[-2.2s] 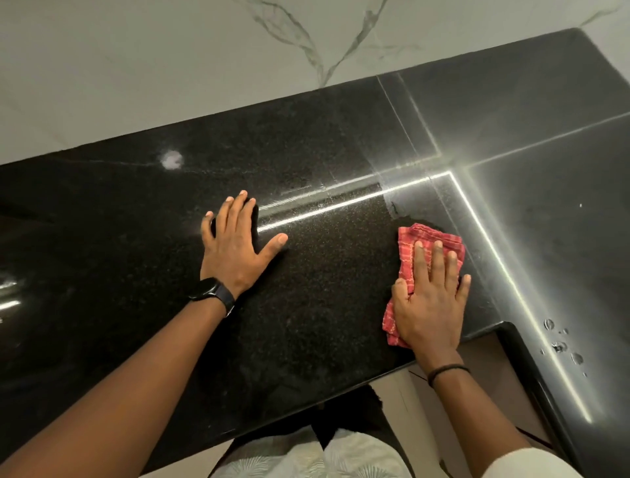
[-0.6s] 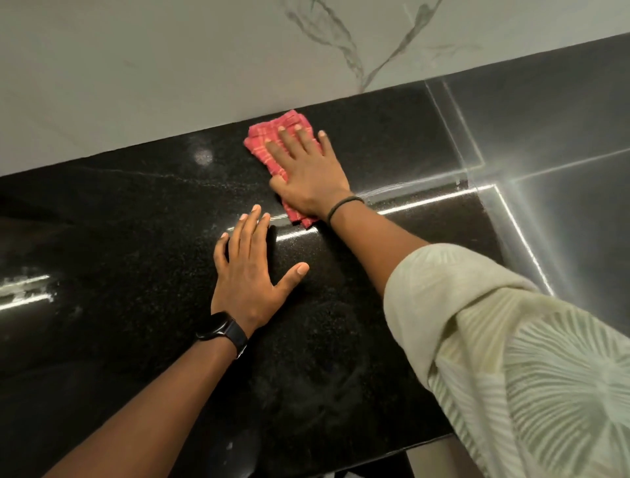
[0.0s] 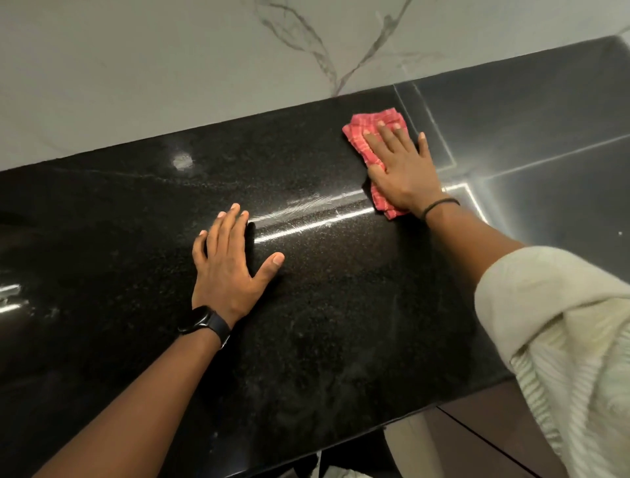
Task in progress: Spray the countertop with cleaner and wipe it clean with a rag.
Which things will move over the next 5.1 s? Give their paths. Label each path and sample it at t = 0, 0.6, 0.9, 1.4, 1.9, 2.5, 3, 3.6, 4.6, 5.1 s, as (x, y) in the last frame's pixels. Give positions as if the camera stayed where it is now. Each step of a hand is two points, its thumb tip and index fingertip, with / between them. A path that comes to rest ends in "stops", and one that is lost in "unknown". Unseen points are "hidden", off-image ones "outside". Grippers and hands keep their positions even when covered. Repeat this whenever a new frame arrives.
red checked rag: (384, 162) (463, 322) (415, 346) (282, 379) (310, 183) (62, 455) (162, 379) outside outside outside
left hand: (276, 248)/(241, 212) (280, 256)/(253, 221) (261, 270)/(244, 234) (131, 340)/(104, 312) (78, 359)/(39, 333) outside outside outside outside outside
right hand: (375, 167)/(373, 137) (452, 330)/(451, 284) (401, 351)/(405, 301) (281, 383)/(271, 330) (291, 187)/(295, 151) outside/(22, 433) (138, 386)/(135, 331) outside outside outside

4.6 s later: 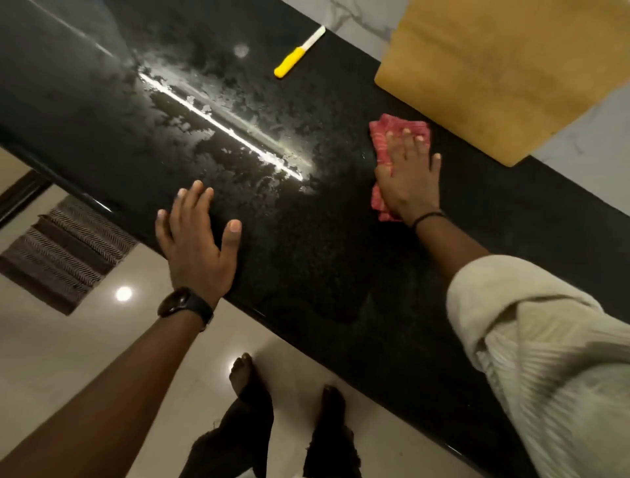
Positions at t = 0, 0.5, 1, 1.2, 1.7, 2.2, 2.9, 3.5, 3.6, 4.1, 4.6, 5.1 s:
red checked rag: (399, 168) (260, 270) (297, 106) (200, 110) (200, 105) (39, 23) outside outside outside outside outside outside
left hand: (229, 218)/(206, 191) (135, 162)/(122, 140) (107, 136)/(92, 122) (107, 135)/(89, 121) (10, 72)/outside outside outside outside outside outside outside outside
right hand: (372, 166)/(384, 135) (271, 279)/(263, 233) (285, 118)/(300, 92) (189, 132)/(198, 98) (215, 132)/(216, 97) (59, 54)/(76, 27) (105, 27)/(130, 4) outside outside outside outside outside

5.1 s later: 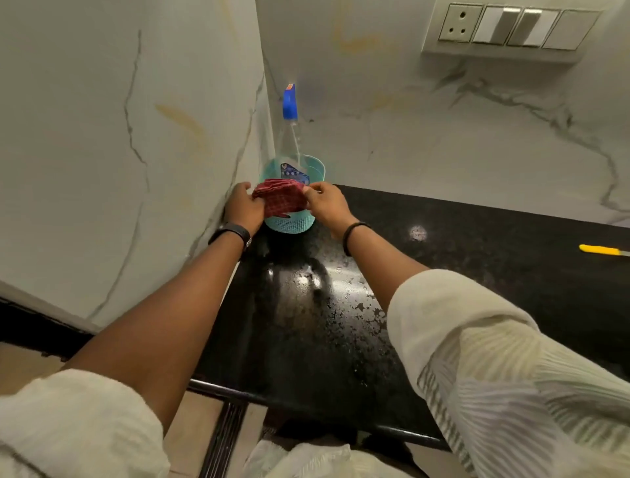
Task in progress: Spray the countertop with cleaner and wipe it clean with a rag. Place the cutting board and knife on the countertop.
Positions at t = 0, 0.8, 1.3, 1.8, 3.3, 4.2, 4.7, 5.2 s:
left hand: (260, 202)/(249, 187) (426, 275)/(428, 263) outside outside outside outside outside outside
right hand: (302, 191)/(305, 201) (551, 290)/(545, 274) outside outside outside outside outside outside

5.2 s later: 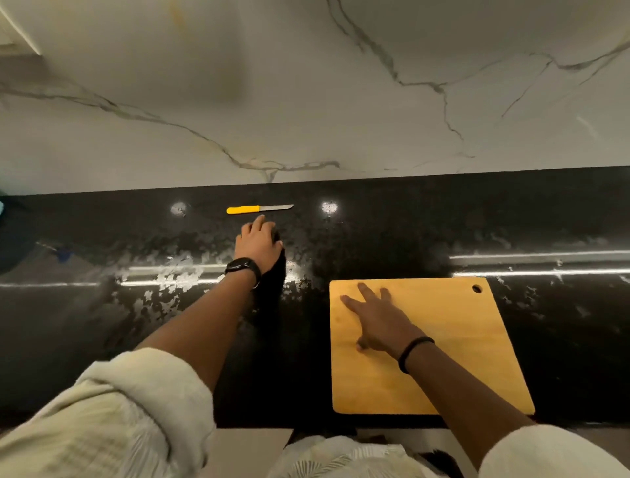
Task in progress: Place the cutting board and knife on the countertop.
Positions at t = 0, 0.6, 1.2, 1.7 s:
yellow-handled knife: (260, 208) (263, 207) (307, 308) (308, 347)
left hand: (277, 242)/(271, 226) (258, 214)/(252, 211) (309, 322)/(304, 322) (313, 359)/(307, 358)
right hand: (363, 346)/(344, 295) (362, 344)/(344, 292) (365, 342)/(355, 301) (436, 377)/(426, 322)

